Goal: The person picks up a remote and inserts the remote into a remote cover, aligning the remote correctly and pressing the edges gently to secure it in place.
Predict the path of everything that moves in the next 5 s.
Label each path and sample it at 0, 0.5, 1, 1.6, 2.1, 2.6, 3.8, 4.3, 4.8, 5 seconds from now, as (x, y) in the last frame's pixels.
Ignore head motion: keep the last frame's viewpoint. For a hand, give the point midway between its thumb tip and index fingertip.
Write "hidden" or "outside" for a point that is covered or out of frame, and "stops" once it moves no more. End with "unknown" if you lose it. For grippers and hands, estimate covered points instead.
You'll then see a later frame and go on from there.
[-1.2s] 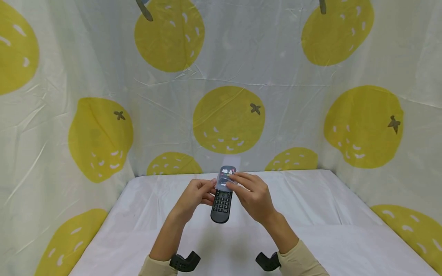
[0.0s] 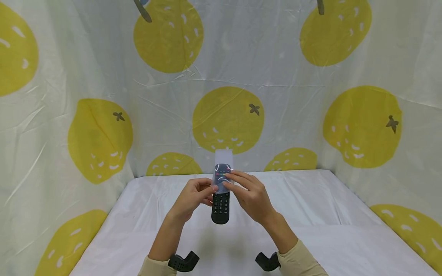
black remote control: (222, 193) (221, 192) (222, 189) (220, 187) (218, 185) (219, 183) (217, 185) stops
translucent remote cover: (223, 171) (221, 169) (222, 165) (222, 164) (220, 161) (221, 160) (216, 165) (216, 169) stops
left hand: (223, 189) (222, 187) (222, 186) (221, 183) (219, 181) (219, 178) (210, 172) stops
right hand: (231, 186) (234, 183) (236, 175) (229, 185) (224, 189) (225, 188) (222, 189) (219, 194) stops

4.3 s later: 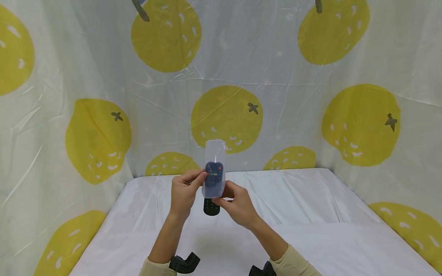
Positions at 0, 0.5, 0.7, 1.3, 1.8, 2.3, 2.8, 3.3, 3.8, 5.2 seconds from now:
black remote control: (213, 189) (213, 187) (213, 187) (219, 181) (227, 173) (227, 174) (229, 174) (231, 174) (228, 171) (225, 169)
translucent remote cover: (215, 169) (214, 169) (214, 169) (220, 162) (230, 156) (228, 155) (230, 156) (232, 157) (228, 153) (225, 151)
left hand: (210, 173) (210, 174) (210, 174) (210, 176) (224, 193) (227, 195) (231, 196) (231, 197) (229, 194) (228, 191)
right hand: (217, 193) (218, 192) (219, 192) (223, 186) (230, 180) (232, 180) (238, 177) (248, 154) (241, 155) (238, 155)

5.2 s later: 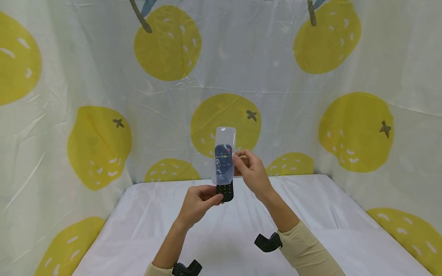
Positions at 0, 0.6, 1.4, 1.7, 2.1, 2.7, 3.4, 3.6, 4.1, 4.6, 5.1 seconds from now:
black remote control: (224, 173) (224, 174) (223, 170) (222, 168) (221, 177) (221, 184) (223, 183) (223, 183) (222, 181) (226, 183) (227, 179)
translucent remote cover: (224, 156) (225, 157) (225, 153) (223, 151) (222, 160) (221, 168) (222, 169) (222, 169) (220, 168) (225, 171) (227, 167)
left hand: (227, 195) (226, 197) (222, 192) (223, 190) (217, 181) (220, 177) (223, 182) (224, 183) (222, 181) (226, 182) (226, 189)
right hand: (237, 159) (228, 158) (229, 167) (227, 182) (226, 188) (226, 194) (229, 195) (229, 195) (234, 188) (232, 176) (233, 174)

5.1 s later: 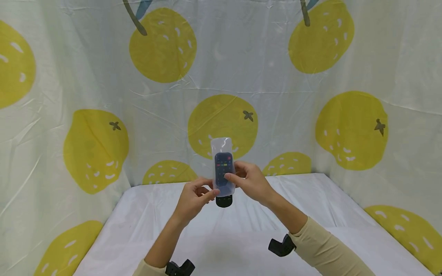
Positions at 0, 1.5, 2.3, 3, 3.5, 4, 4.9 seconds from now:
black remote control: (224, 179) (224, 174) (222, 173) (215, 169) stops
translucent remote cover: (223, 167) (225, 161) (222, 162) (215, 157) (217, 159) stops
left hand: (223, 189) (229, 197) (227, 197) (221, 194) (221, 195) (206, 165) (215, 160)
right hand: (229, 174) (235, 174) (231, 162) (225, 187) stops

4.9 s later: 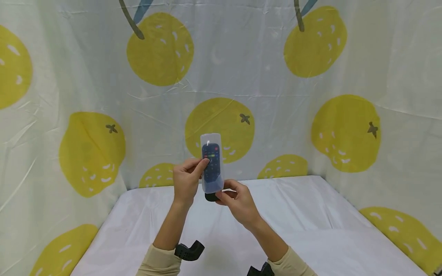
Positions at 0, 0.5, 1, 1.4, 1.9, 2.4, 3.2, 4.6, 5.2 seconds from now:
black remote control: (212, 172) (211, 173) (212, 172) (214, 169) (220, 164) (219, 166) (225, 171) (217, 164) (212, 171)
translucent remote cover: (212, 163) (211, 165) (212, 166) (214, 164) (221, 158) (218, 161) (225, 166) (217, 161) (213, 168)
left hand: (212, 161) (211, 162) (212, 164) (214, 166) (222, 194) (219, 191) (225, 195) (218, 189) (201, 177)
right hand: (220, 190) (219, 190) (220, 189) (222, 187) (227, 183) (224, 185) (236, 177) (224, 185) (216, 191)

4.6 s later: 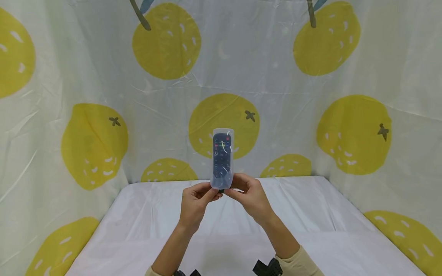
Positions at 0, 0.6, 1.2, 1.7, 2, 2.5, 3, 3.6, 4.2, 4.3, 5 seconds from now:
black remote control: (222, 163) (217, 169) (211, 173) (211, 172) (212, 172) (211, 171) (223, 168) (225, 168) (227, 167) (227, 168) (219, 177)
translucent remote cover: (222, 159) (218, 166) (211, 170) (212, 170) (213, 170) (211, 170) (223, 168) (226, 167) (228, 166) (227, 167) (218, 176)
left hand: (223, 188) (205, 175) (210, 179) (211, 182) (213, 183) (211, 181) (221, 188) (227, 195) (225, 193) (224, 192) (219, 191)
right hand: (228, 184) (220, 190) (215, 195) (216, 193) (217, 192) (223, 186) (233, 182) (237, 183) (238, 181) (237, 181) (231, 185)

